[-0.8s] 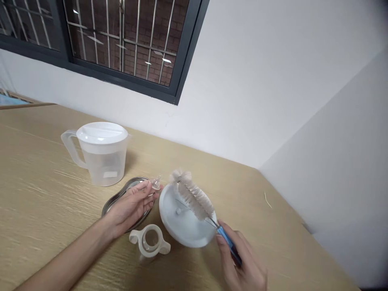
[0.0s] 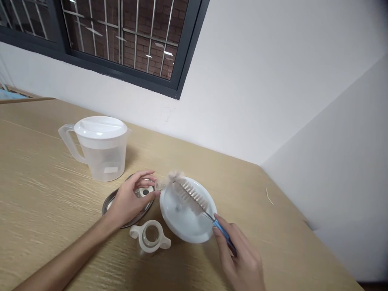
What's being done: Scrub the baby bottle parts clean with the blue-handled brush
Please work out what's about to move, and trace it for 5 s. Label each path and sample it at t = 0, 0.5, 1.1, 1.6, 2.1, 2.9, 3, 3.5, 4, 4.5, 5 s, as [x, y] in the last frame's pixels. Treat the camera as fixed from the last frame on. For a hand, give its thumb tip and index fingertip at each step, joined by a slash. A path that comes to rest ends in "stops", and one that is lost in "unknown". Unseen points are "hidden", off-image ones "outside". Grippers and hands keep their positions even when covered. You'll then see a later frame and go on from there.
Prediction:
blue-handled bottle brush: [204, 212] [213, 207] [213, 209] [220, 205] [242, 199] [224, 217] [220, 217] [223, 219] stops
clear silicone bottle nipple: [159, 185] [145, 177] [145, 189] hidden hidden hidden hidden hidden hidden hidden hidden
small clear round valve with straw: [179, 208] [179, 208] [179, 208] [179, 208] [179, 208] [179, 208] [179, 208] [179, 208] [184, 204] [179, 169] [160, 179]
thin wire straw brush: hidden [198, 209] [198, 209] [198, 209] [198, 209] [198, 209] [198, 209] [198, 209] [203, 212] [215, 189] [236, 198]
left hand: [159, 191]/[153, 173] [147, 182]/[143, 167] [144, 191]/[150, 185] [140, 176]/[137, 184] [148, 176]/[145, 184] [177, 170]/[175, 177] [175, 168]/[168, 177] [207, 206]/[203, 194] [211, 208]/[209, 200] [190, 177]/[184, 164] [163, 191]/[158, 174]
right hand: [218, 233]/[215, 218] [222, 230]/[221, 218] [224, 230]/[222, 218] [230, 227]/[230, 217] [250, 222]/[248, 214] [231, 229]/[232, 235] [228, 231]/[229, 238] [229, 219]/[230, 233] [227, 225]/[233, 241] [237, 222]/[233, 228] [268, 211]/[265, 211]

